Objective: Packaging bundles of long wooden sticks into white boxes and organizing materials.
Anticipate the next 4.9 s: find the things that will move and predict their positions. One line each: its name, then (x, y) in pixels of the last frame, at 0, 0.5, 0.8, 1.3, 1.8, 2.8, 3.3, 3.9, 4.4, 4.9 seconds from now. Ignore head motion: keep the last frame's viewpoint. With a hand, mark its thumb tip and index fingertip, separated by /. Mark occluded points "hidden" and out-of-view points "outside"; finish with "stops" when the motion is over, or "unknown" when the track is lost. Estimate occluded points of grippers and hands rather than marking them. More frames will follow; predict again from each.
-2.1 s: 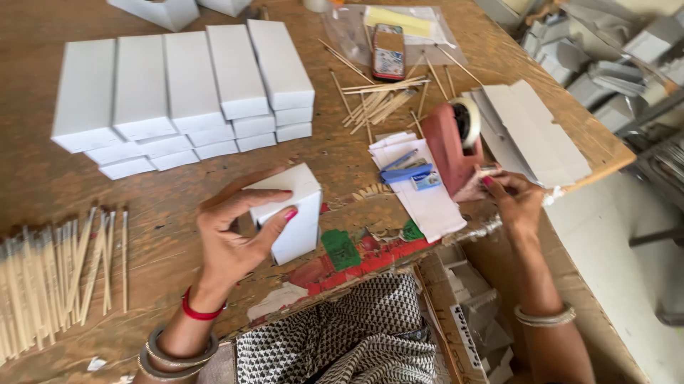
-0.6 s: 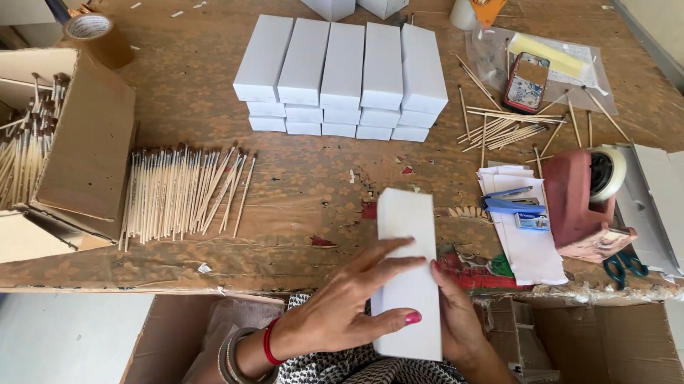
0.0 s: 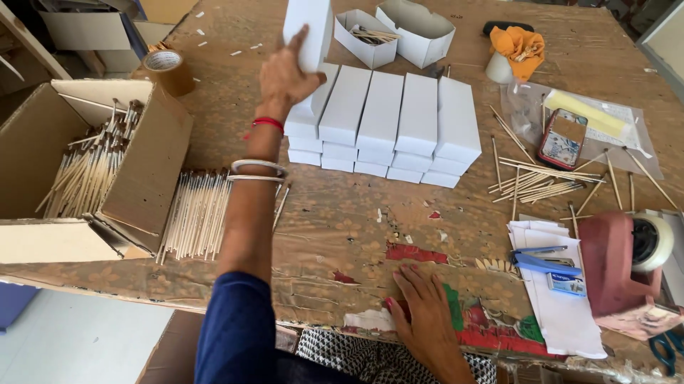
closed white box: (308, 32) (310, 82) (283, 130) stops
open white box tray: hidden hidden hidden outside outside outside outside hidden hidden (407, 220)
bubble wrap sheet: hidden hidden hidden hidden hidden hidden hidden hidden (277, 376) (257, 374)
left hand: (317, 83)/(304, 26) (326, 82)/(303, 59) (247, 213)/(240, 190) outside (220, 383)/(220, 379) outside outside outside/(249, 383) (260, 383)/(252, 379) (241, 366)/(242, 356)
right hand: (393, 301)/(400, 273) (390, 297)/(396, 270) (397, 305)/(398, 278) (389, 302)/(388, 280) (290, 374)/(277, 338) (307, 331)/(295, 319) outside/(188, 381) unknown

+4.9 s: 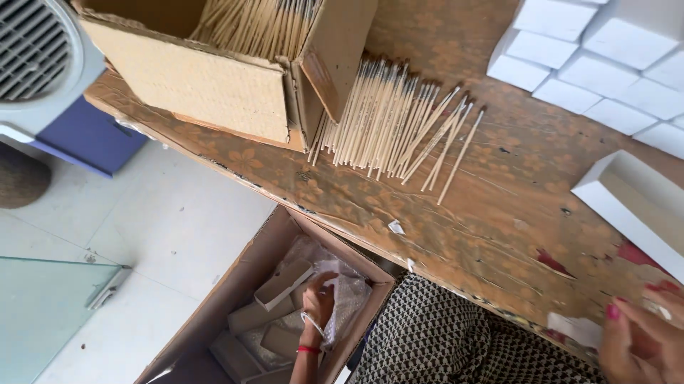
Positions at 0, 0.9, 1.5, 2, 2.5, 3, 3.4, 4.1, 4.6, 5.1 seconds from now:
open white box tray: (636, 208) (636, 208) (636, 208) (647, 237) (656, 242) outside outside outside stops
bubble wrap sheet: (344, 299) outside (635, 265) (635, 282) (661, 293) outside outside outside stops
left hand: (330, 285)/(333, 276) outside (621, 201)/(636, 203) (620, 210)/(629, 207) (631, 251)/(622, 239) (627, 289)/outside outside outside outside outside
right hand: (619, 319)/(619, 302) outside outside outside outside outside outside outside outside outside

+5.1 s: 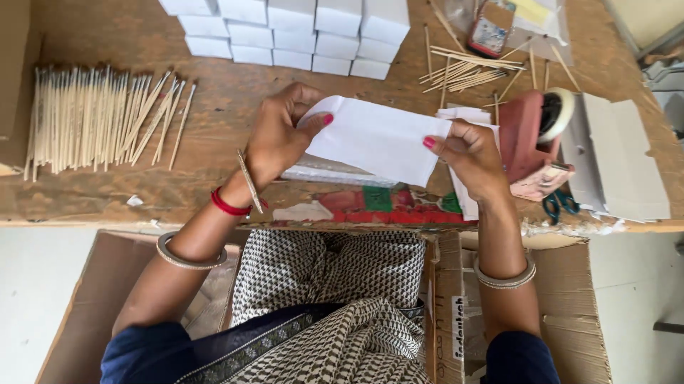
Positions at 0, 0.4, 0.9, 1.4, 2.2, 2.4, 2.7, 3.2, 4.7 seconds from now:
open white box tray: (337, 171) (338, 161) (349, 161) (340, 166) stops
white paper sheet: (374, 139) (335, 153) (367, 158) (359, 165) (327, 158) stops
small blue staple box: (483, 164) (483, 164) (483, 164) (487, 167) (377, 162) stops
bundle of wooden-handled brushes: (134, 117) (134, 117) (134, 117) (134, 117) (134, 117) (136, 115) (83, 124) (106, 96) (356, 294)
left hand: (328, 117)/(321, 104) (283, 142)/(284, 140) (339, 155)/(342, 156) (349, 176)/(355, 163) (265, 120)/(239, 94) (218, 113)/(162, 83) (136, 100)/(56, 88) (113, 93)/(102, 96) (364, 339)/(367, 310)
right hand: (426, 144)/(427, 138) (382, 155)/(389, 157) (381, 160)/(391, 157) (492, 169)/(491, 158) (404, 203)/(398, 193) unknown

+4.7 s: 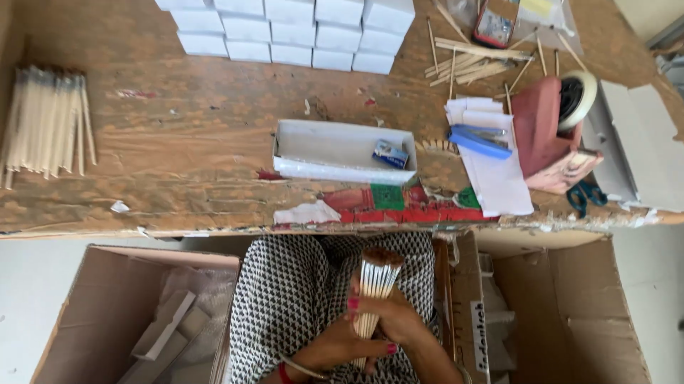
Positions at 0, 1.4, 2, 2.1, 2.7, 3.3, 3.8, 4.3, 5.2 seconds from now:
bundle of wooden-handled brushes: (374, 299) (364, 339) (366, 334) (372, 335) (375, 334) (377, 334) (374, 335) (368, 335) (365, 332)
left hand: (383, 346)/(384, 317) (345, 338)/(345, 338) (336, 316)/(341, 327) (319, 301)/(330, 316) (338, 304)/(344, 310) (356, 310)/(359, 308) (346, 305)/(354, 315) (337, 302)/(346, 314) (345, 308)/(345, 305)
right hand: (356, 307)/(349, 301) (347, 362)/(348, 340) (351, 355)/(348, 341) (356, 351)/(353, 340) (358, 349)/(357, 334) stops

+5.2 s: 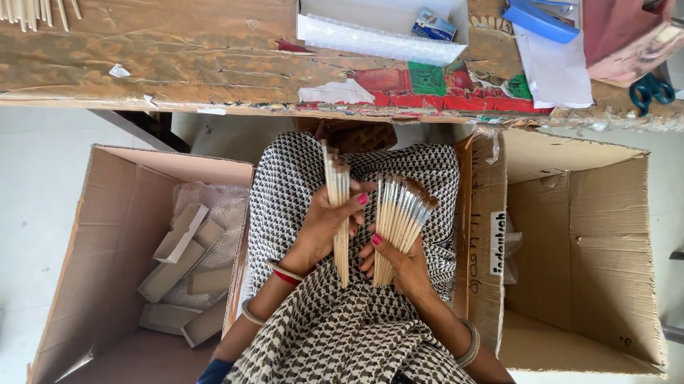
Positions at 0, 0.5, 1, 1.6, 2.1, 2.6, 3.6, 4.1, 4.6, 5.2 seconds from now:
bundle of wooden-handled brushes: (379, 224) (375, 222) (375, 220) (378, 220) (375, 222) (367, 218) (373, 225) (375, 229) (331, 233) (348, 208)
left hand: (362, 194)/(362, 193) (364, 191)/(360, 191) (380, 201)/(375, 197) (376, 201)/(375, 192) (378, 199)/(375, 187) (363, 185)/(360, 183) (390, 207)/(387, 197) (398, 213)/(396, 198) (356, 231)/(350, 226) (371, 196)/(363, 185)
right hand: (377, 236)/(370, 225) (379, 236)/(376, 224) (378, 238)/(371, 227) (383, 237)/(371, 232) (384, 238)/(372, 234) (386, 236)/(376, 225) (392, 241)/(378, 241) (392, 246)/(373, 255) (389, 253)/(377, 245) (392, 242)/(377, 249)

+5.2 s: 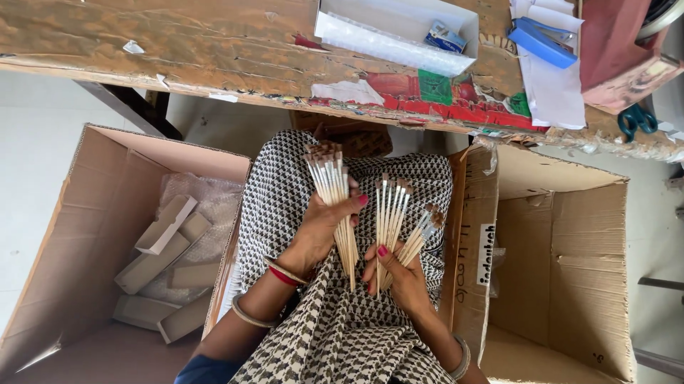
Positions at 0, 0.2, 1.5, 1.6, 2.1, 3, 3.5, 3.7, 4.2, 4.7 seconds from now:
small blue staple box: (445, 38) (445, 38) (445, 38) (445, 38) (445, 38) (445, 38) (445, 38) (446, 39) (451, 42) outside
bundle of wooden-handled brushes: (342, 213) (353, 218) (370, 225) (371, 224) (370, 228) (178, 175) outside outside outside outside
left hand: (366, 203)/(358, 192) (372, 208)/(344, 200) (395, 221)/(389, 198) (397, 223)/(392, 203) (398, 226)/(398, 204) (190, 149)/(182, 142) outside (420, 47)/outside (435, 35)/(454, 23) outside
right hand: (383, 250)/(367, 256) (383, 251)/(368, 257) (388, 256)/(372, 282) (390, 257)/(371, 284) (388, 256)/(369, 285) outside (316, 54)/outside outside outside (395, 5)/outside

